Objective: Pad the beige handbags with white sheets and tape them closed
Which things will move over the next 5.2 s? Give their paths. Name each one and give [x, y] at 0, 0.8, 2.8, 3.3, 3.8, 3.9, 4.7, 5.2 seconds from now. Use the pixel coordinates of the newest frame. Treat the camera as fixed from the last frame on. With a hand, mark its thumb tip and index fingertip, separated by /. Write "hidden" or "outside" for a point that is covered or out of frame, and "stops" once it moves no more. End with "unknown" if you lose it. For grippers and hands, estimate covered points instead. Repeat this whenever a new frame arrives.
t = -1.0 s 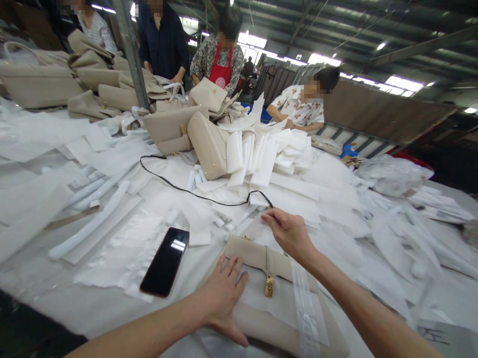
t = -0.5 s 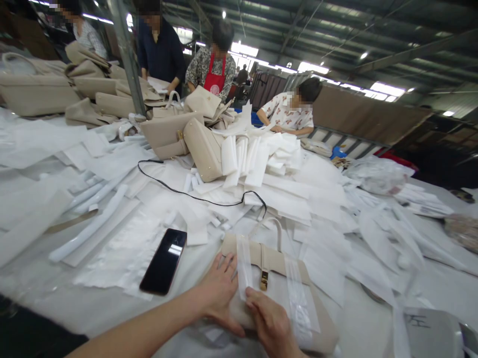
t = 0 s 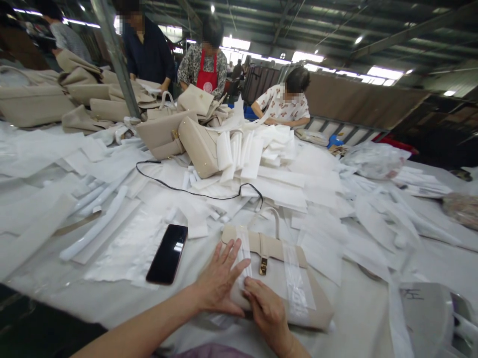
left hand: [243, 316]/[247, 259] [244, 310]/[250, 280] [236, 301]/[243, 290] [225, 295]/[245, 288] [225, 291]/[241, 288] [225, 291]/[241, 287] [218, 292]/[249, 281] [222, 293]/[248, 289]
right hand: [251, 291]/[244, 283] [236, 335]/[236, 320] [234, 298]/[239, 289] [243, 300]/[241, 282] [248, 302]/[239, 285] [246, 304]/[237, 285] [245, 296]/[246, 305] [248, 307]/[245, 313]

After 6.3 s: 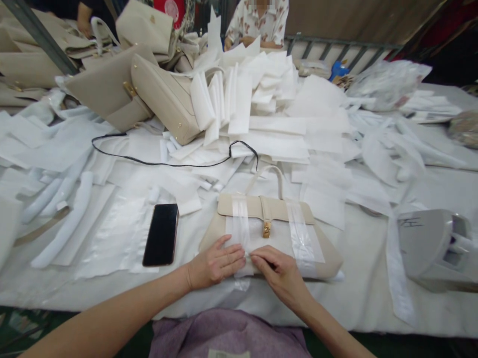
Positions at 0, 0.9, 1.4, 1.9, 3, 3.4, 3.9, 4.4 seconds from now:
left hand: [234, 268]/[246, 264] [240, 273]/[249, 265] [244, 277]/[255, 268] [243, 276]/[257, 258] [234, 264]/[247, 236] [238, 252]/[244, 233] [242, 272]/[252, 259] [239, 279]/[248, 258]
right hand: [256, 256]/[250, 257] [248, 273]/[249, 277] [251, 303]/[244, 303] [253, 310]/[239, 309] [246, 248]/[241, 250] [247, 246]/[243, 248] [246, 240]/[245, 244] [245, 239]/[245, 243]

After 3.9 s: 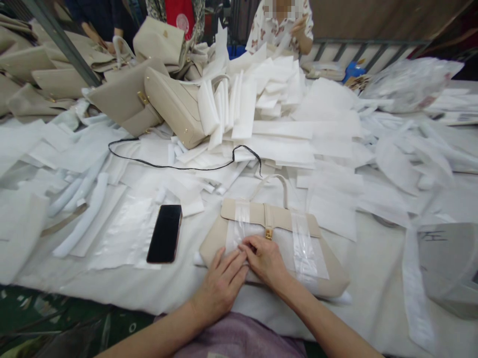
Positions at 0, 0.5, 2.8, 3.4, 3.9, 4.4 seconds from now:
beige handbag with gold clasp: [273, 250] [273, 249] hidden [261, 253] [269, 253] [269, 252]
clear tape strip: [241, 222] [241, 224] [239, 234] stops
right hand: [243, 244]/[242, 248] [242, 242]/[242, 247] outside outside [302, 284]/[301, 288] [241, 242]/[241, 243]

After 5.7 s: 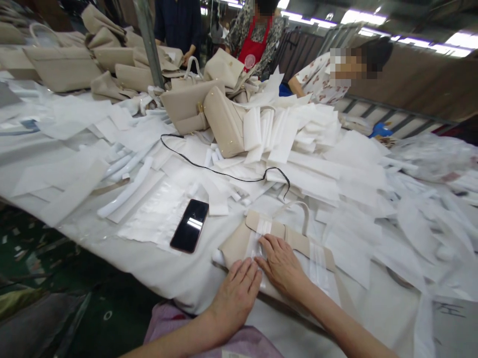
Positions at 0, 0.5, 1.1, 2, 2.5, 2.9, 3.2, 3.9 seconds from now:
beige handbag with gold clasp: [282, 264] [283, 267] [288, 268] [285, 273] [284, 278] [281, 294] [282, 294] [291, 289]
left hand: [254, 289]/[261, 272] [252, 291]/[264, 275] [245, 292]/[263, 278] [243, 257]/[237, 233] [240, 257]/[230, 245] [215, 295]/[223, 257] [220, 301]/[228, 258] [284, 241]/[266, 241]
right hand: [259, 255]/[259, 241] [287, 257]/[279, 244] [265, 267]/[259, 251] [393, 322]/[387, 307] [383, 339]/[355, 318] [373, 341]/[353, 326] [367, 337]/[352, 322] [318, 248]/[326, 264]

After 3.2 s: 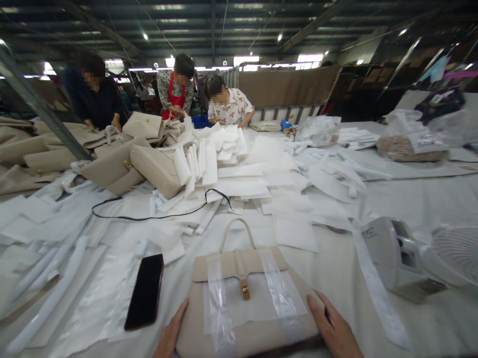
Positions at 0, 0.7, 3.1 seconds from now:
beige handbag with gold clasp: [246, 302] [249, 292] [240, 270]
left hand: [187, 356]/[182, 301] [225, 251]/[215, 259] unknown
right hand: [310, 297]/[307, 289] [253, 241]/[266, 251] unknown

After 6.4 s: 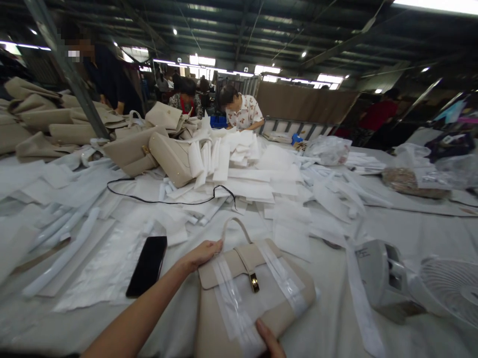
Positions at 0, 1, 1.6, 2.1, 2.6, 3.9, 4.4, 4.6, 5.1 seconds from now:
beige handbag with gold clasp: [252, 296] [251, 285] [240, 279] [243, 277] [242, 258] stops
white foam sheet: [175, 227] [175, 227] [175, 227] [175, 227] [175, 227] [175, 227] [178, 207] [154, 197] [225, 252]
left hand: [225, 240]/[220, 254] [203, 355]/[191, 340] [181, 315]/[177, 298] [186, 305]/[186, 281] [186, 296]/[178, 270] [174, 250]/[174, 236] [161, 202]/[162, 200] [132, 189]/[131, 192] [201, 238]/[202, 239]
right hand: [259, 319]/[250, 313] [251, 298]/[253, 294] [304, 310]/[309, 280] [299, 302]/[290, 272] [302, 313]/[307, 304] unknown

